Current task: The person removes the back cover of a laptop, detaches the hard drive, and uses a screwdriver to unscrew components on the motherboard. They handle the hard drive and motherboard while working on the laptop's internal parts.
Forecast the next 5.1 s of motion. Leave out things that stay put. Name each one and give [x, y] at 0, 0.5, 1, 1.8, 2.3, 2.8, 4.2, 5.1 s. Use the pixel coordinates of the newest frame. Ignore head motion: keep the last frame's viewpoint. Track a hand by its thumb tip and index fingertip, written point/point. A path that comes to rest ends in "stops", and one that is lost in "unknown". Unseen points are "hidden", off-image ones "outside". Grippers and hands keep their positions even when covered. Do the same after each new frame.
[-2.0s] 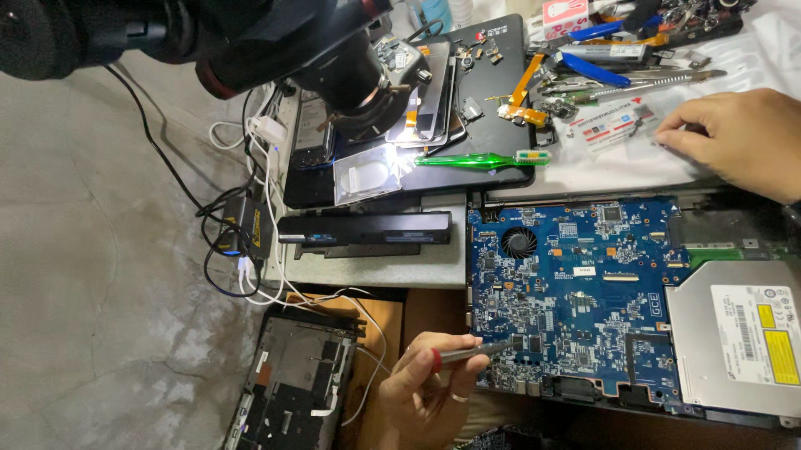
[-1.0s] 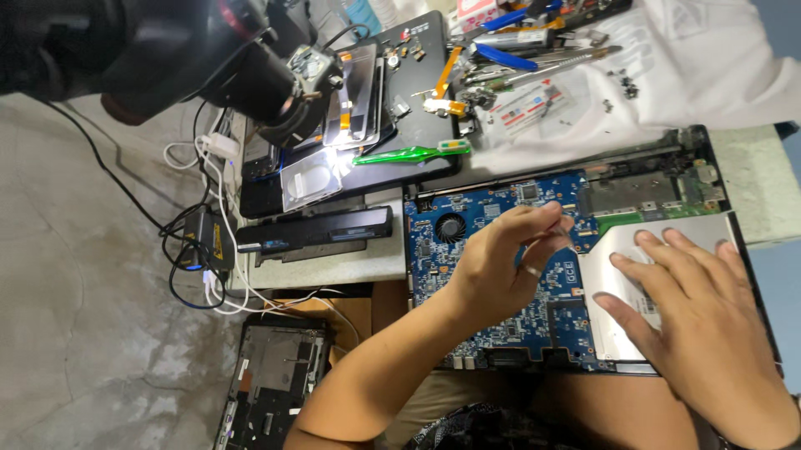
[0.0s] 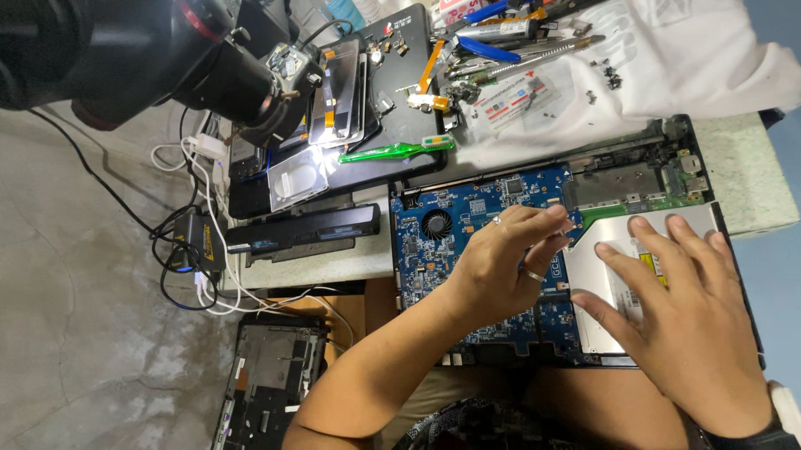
red-capped precision screwdriver: [567, 229] [565, 228] [571, 233] [529, 216] [531, 216] [497, 226] hidden hidden
left hand: [559, 239]/[558, 213] [558, 237]/[556, 207] [563, 248]/[568, 217] [528, 220]/[511, 188] [526, 220]/[519, 186] [498, 241]/[512, 206] stops
right hand: [583, 300]/[604, 245] [583, 300]/[608, 248] [585, 300]/[600, 247] [657, 298]/[664, 282] [739, 287]/[724, 258] [644, 246]/[645, 221] [681, 233]/[692, 226] [646, 216]/[680, 218]

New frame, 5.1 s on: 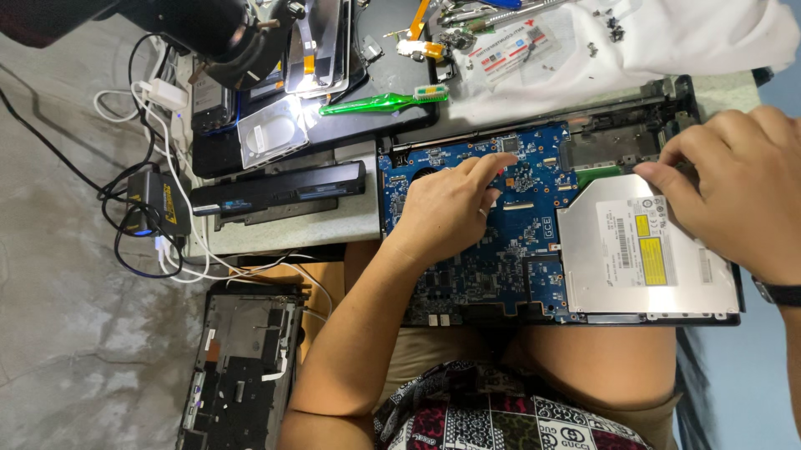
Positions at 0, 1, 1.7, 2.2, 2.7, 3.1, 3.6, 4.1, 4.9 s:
silver optical drive with yellow label: [645, 246] [649, 245] [660, 247] [666, 251] [669, 246] [685, 246] [684, 243] [684, 238] [676, 234]
left hand: [494, 193]/[511, 155] [496, 196]/[510, 157] [496, 196]/[509, 156] [492, 201]/[504, 159] [490, 201]/[504, 160] [492, 197]/[507, 158] [495, 199]/[509, 160] [497, 198]/[511, 159] [526, 308]/[545, 282]
right hand: [647, 172]/[682, 172] [630, 186]/[676, 169] [639, 183]/[670, 182] [654, 188]/[675, 184] [672, 173]/[691, 162] [742, 233]/[746, 202] [740, 277]/[753, 244] [743, 261]/[753, 213] [737, 248]/[754, 198]

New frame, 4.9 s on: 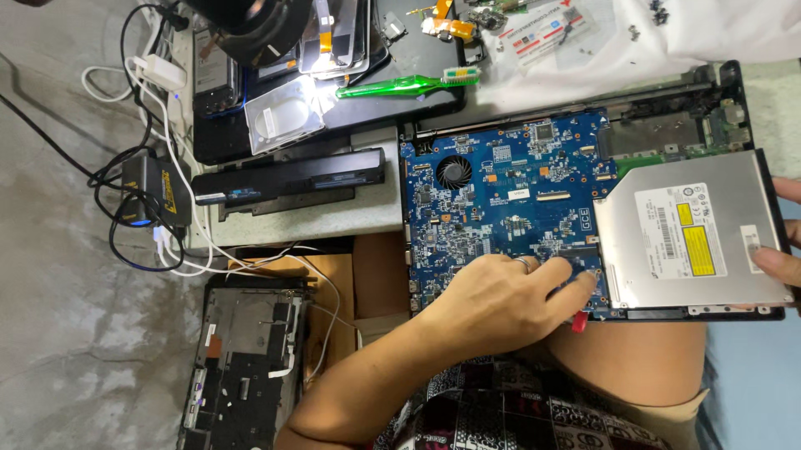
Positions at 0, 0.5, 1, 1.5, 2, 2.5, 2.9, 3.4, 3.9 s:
red-capped precision screwdriver: [579, 319] [576, 354] [573, 348] [567, 309] [435, 137] [447, 154] [475, 166] [490, 173] [443, 151]
silver optical drive with yellow label: [690, 231] [693, 232] [739, 226] [748, 190] [553, 84] [571, 90] [584, 94] [598, 104] [568, 105]
left hand: [566, 302]/[587, 275] [574, 318]/[557, 299] [571, 321]/[541, 314] [582, 308]/[572, 277] [483, 128]/[494, 121] [480, 135]/[500, 121] [521, 189]/[538, 114] [537, 197]/[560, 130] [489, 136]/[505, 145]
right hand: [752, 246]/[770, 197] [751, 252]/[771, 196] [760, 271]/[774, 226] [756, 218]/[784, 163] [606, 110]/[614, 65] [633, 96]/[620, 87] [623, 102]/[612, 73] [623, 107]/[610, 73] [619, 106]/[628, 67]

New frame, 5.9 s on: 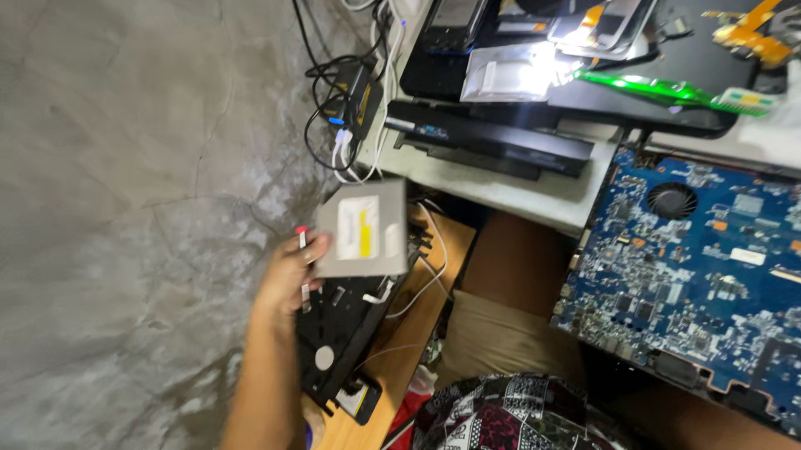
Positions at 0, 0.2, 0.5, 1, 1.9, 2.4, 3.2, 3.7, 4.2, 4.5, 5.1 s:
red-capped precision screwdriver: [304, 265] [288, 278] [289, 289] [359, 284] [590, 268] [584, 274] [594, 277] [586, 248] [566, 234] [571, 242] [616, 282]
silver optical drive with yellow label: [363, 229] [334, 252] [334, 270] [340, 276] stops
opened laptop base with blue motherboard: [770, 294] [770, 294] [775, 301] [784, 312] outside outside outside outside outside outside outside
left hand: [324, 239]/[326, 239] [306, 262]/[305, 268] [312, 285]/[300, 288] [314, 288]/[287, 297] [608, 273]/[608, 238] [603, 278]/[596, 254] [607, 276]/[604, 263] [613, 252]/[602, 243] [579, 239]/[574, 226] [578, 247]/[571, 231] [614, 294]/[612, 277]

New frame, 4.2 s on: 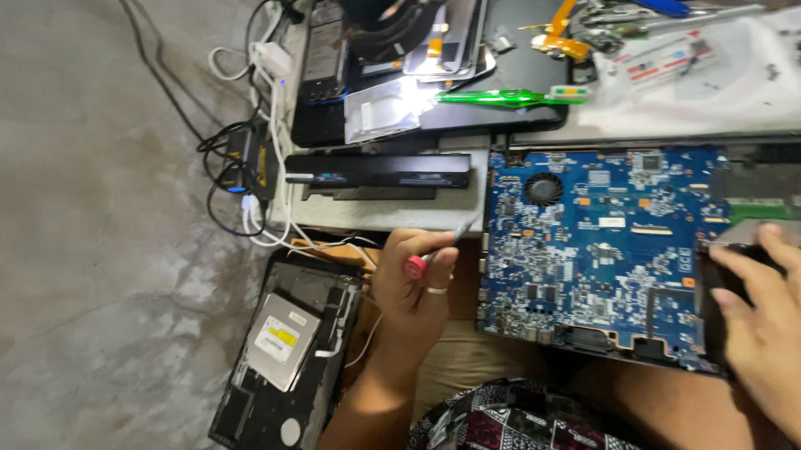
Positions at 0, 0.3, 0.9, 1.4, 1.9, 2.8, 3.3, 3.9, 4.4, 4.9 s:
red-capped precision screwdriver: [441, 250] [449, 255] [499, 280] [464, 292] [456, 282] [554, 157] [550, 156] [540, 158] stops
left hand: [452, 252]/[446, 240] [456, 258]/[447, 245] [498, 292]/[496, 275] [468, 299]/[467, 289] [457, 287]/[458, 275] [562, 161]/[567, 151] [537, 151]/[519, 122] [527, 153]/[510, 121] [522, 147]/[505, 115] [536, 147]/[518, 116]
right hand: [724, 290]/[723, 263] [729, 310]/[708, 289] [749, 332]/[718, 297] [721, 306]/[691, 293] [723, 332]/[697, 305] [725, 346]/[707, 304] [728, 370]/[710, 319] [732, 339]/[722, 293] [732, 347]/[719, 293] [725, 270]/[768, 228]

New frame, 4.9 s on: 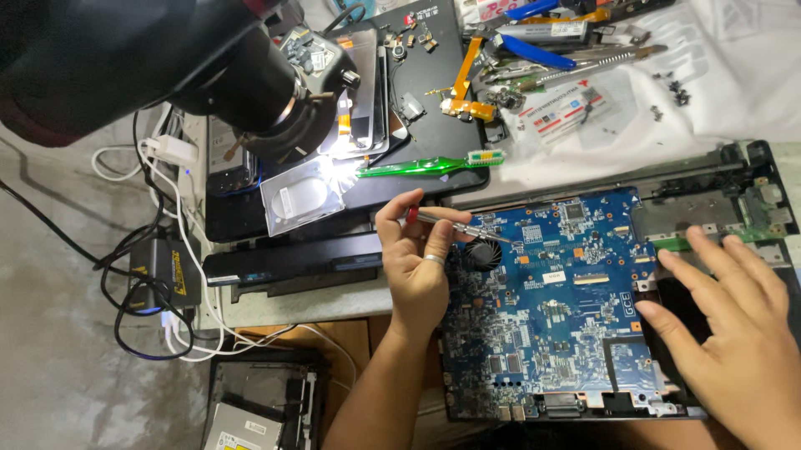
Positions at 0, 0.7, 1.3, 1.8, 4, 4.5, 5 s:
red-capped precision screwdriver: [453, 226] [456, 227] [455, 226] [458, 227] [375, 254] [373, 292] [399, 339]
opened laptop base with blue motherboard: [626, 295] [626, 295] [626, 295] [625, 294] [598, 308] stops
left hand: [446, 222]/[422, 193] [443, 223]/[419, 196] [443, 222]/[419, 194] [444, 221]/[420, 193] [396, 251]/[362, 252] [384, 291]/[347, 292] [419, 338]/[394, 341]
right hand: [648, 307]/[672, 260] [663, 297]/[660, 251] [686, 294]/[660, 254] [661, 289]/[650, 241] unknown

